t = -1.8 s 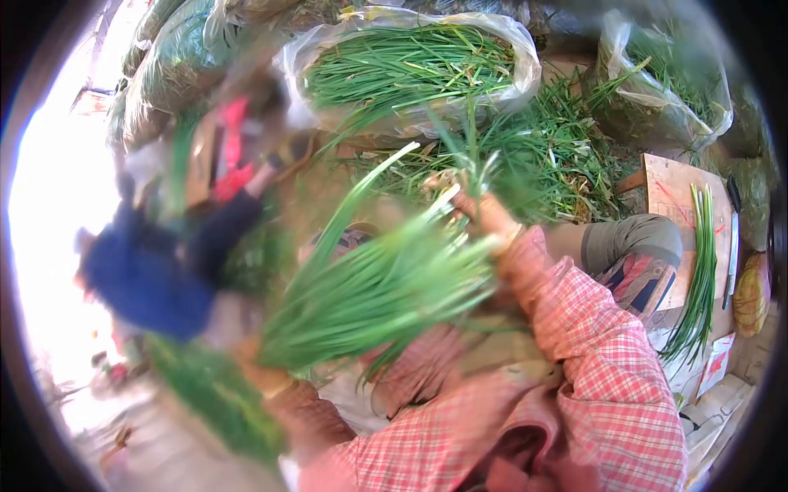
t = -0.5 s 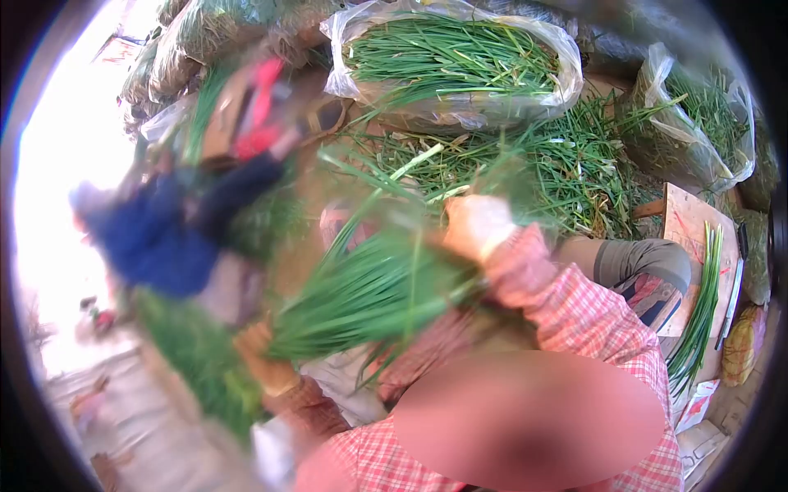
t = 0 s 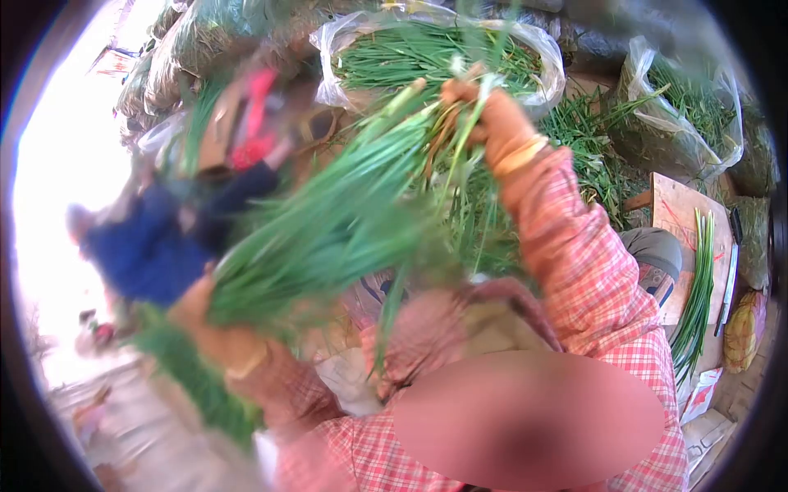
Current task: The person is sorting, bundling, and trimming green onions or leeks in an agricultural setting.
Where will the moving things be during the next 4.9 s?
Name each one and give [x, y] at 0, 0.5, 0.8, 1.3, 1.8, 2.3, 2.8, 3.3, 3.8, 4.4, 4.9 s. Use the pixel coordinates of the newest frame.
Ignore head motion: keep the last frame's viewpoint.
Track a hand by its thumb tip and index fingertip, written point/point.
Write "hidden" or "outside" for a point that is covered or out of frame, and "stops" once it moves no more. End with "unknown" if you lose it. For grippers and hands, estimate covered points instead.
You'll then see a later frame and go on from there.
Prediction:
large bunch of green onions: [326, 221] [329, 229] [326, 227] [384, 280] [370, 294] [377, 299] [375, 304] [382, 303] [381, 300] [371, 301] [374, 299]
left hand: [179, 308]/[206, 308] [239, 324]/[247, 316] [225, 314]/[236, 315] [225, 306]/[239, 321] [226, 312]/[241, 327] [224, 296]/[236, 310] [227, 293]/[237, 305] [230, 294]/[241, 307] [231, 296]/[245, 310] [224, 297]/[236, 309] [224, 298]/[237, 313]
right hand: [453, 81]/[452, 86] [524, 224]/[535, 187] [391, 220]/[392, 198] [547, 256]/[541, 260] [610, 221]/[608, 187] [529, 213]/[528, 210] [477, 278]/[467, 265] [489, 286]/[471, 251] [526, 249]/[518, 231] [447, 286]/[444, 270] [539, 226]/[536, 211]

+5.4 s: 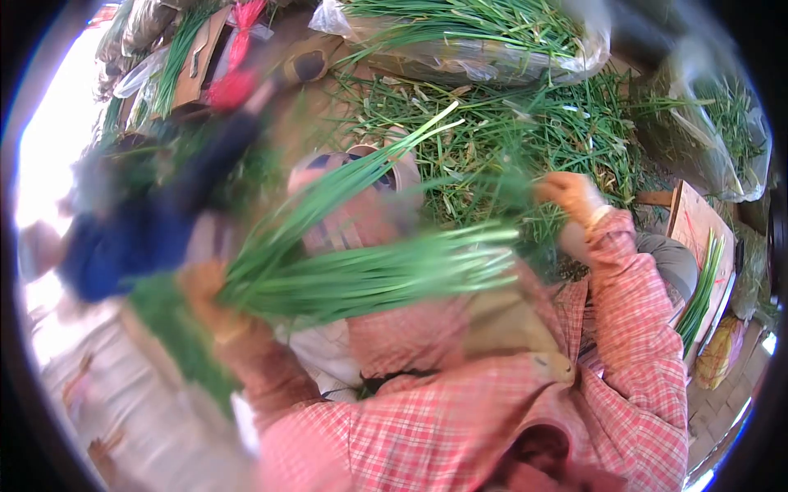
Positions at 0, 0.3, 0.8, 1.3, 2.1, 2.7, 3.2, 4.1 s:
large bunch of green onions: [359, 271] [360, 265] [341, 261] [342, 249] [514, 223] [487, 128] [356, 271] [355, 279]
left hand: [183, 274]/[202, 292] [178, 272]/[200, 290] [180, 270]/[199, 275] [181, 266]/[200, 274] unknown
right hand: [547, 198]/[546, 192] [478, 155]/[479, 138] [405, 152]/[411, 139] [407, 143]/[421, 125] [514, 241]/[507, 238] [702, 227]/[694, 231] [529, 199]/[526, 158] [437, 243]/[433, 240]

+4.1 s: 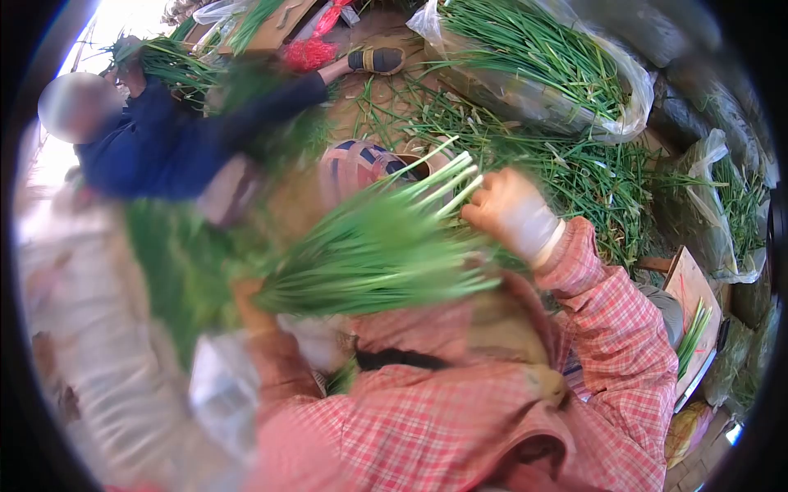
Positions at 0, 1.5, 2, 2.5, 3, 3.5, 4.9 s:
large bunch of green onions: [376, 252] [402, 262] [382, 270] [399, 270] [395, 262] [409, 270] [413, 262]
left hand: [238, 281]/[253, 278] [269, 305]/[279, 311] [263, 308]/[276, 299] [274, 311]/[287, 316] [264, 298]/[275, 307] [274, 314]/[287, 324] [296, 314]/[304, 325]
right hand: [481, 218]/[478, 214] [641, 223]/[647, 210] [447, 224]/[451, 212] [514, 300]/[512, 290] [524, 147]/[529, 126] [523, 135]/[523, 136] [613, 200]/[617, 196]

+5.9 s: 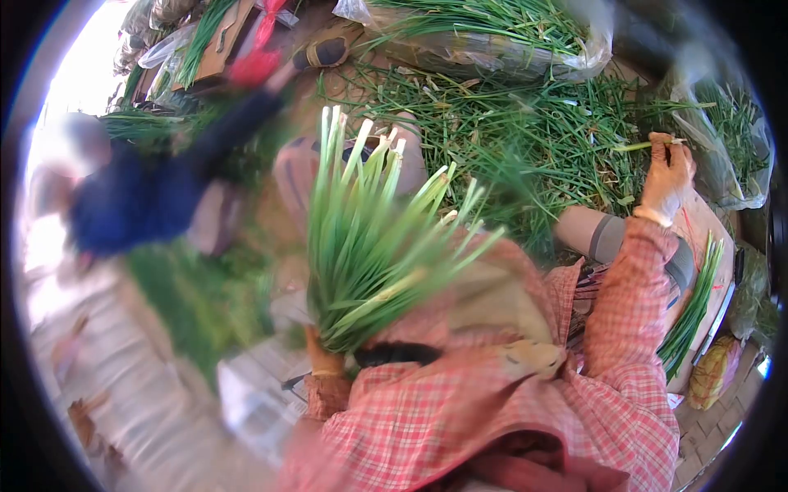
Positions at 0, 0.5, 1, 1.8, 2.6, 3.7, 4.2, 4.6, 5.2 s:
large bunch of green onions: [379, 246] [370, 246] [382, 241] [395, 240] [308, 408] [597, 212] [555, 201] [549, 197] [553, 236]
right hand: [646, 140]/[650, 135] [452, 270]/[462, 253] [549, 271]/[541, 259] [510, 133]/[526, 142] [453, 317]/[306, 300] [585, 320]/[627, 247] [661, 276]/[643, 177] [433, 12]/[442, 41] [518, 112]/[507, 93]

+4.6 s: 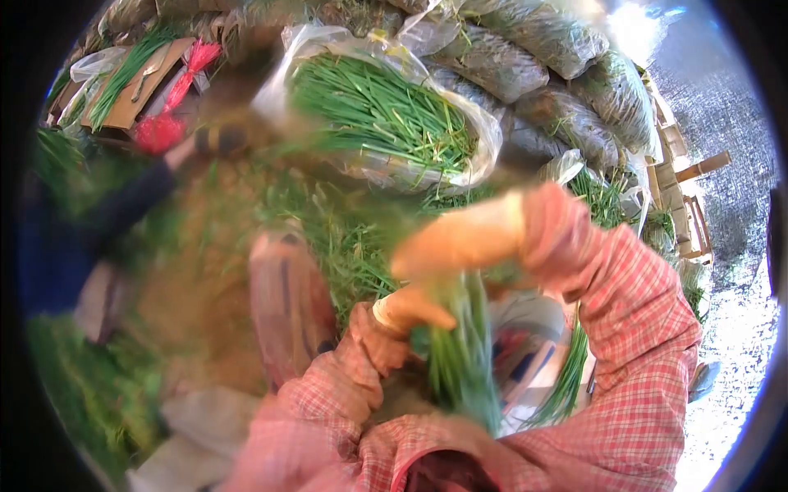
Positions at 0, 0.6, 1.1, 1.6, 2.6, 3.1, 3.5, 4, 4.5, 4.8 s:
large bunch of green onions: [462, 338] [463, 355] [470, 385] [476, 384] [363, 263] [243, 300] [696, 426] [633, 353] [596, 336] [591, 327]
left hand: [454, 324]/[488, 257] [444, 276]/[450, 271] [458, 304]/[457, 281] [462, 298]/[467, 285] [130, 229]/[139, 236] unknown
right hand: [421, 226]/[394, 218] [427, 260]/[415, 236] [450, 336]/[433, 332] [465, 330]/[449, 322] [588, 313]/[584, 299] [550, 323]/[555, 299] [643, 443]/[753, 358] [611, 363]/[636, 345] [569, 342]/[596, 332] [567, 345]/[589, 337]

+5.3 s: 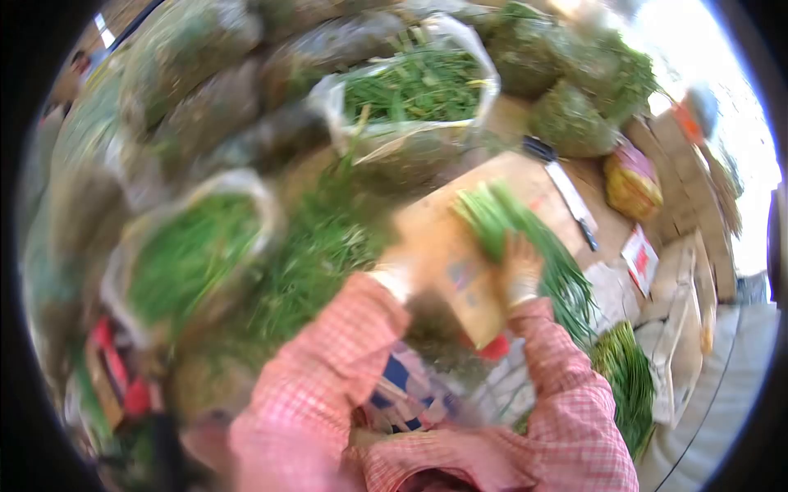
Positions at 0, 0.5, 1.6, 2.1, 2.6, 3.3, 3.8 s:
large bunch of green onions: [511, 234] [522, 227] [533, 234] [530, 233] [509, 234] [478, 198] [478, 198]
left hand: [440, 265]/[437, 256] [476, 187]/[483, 180] [492, 191]/[488, 183] [496, 168]/[492, 168] [168, 224]/[172, 231] [250, 315]/[250, 303] [286, 299]/[284, 287]
right hand: [498, 264]/[511, 229] [500, 261]/[507, 229] [512, 251]/[512, 227] [511, 254]/[509, 228] [492, 261]/[505, 223] [257, 245]/[244, 225] [247, 227]/[241, 209]

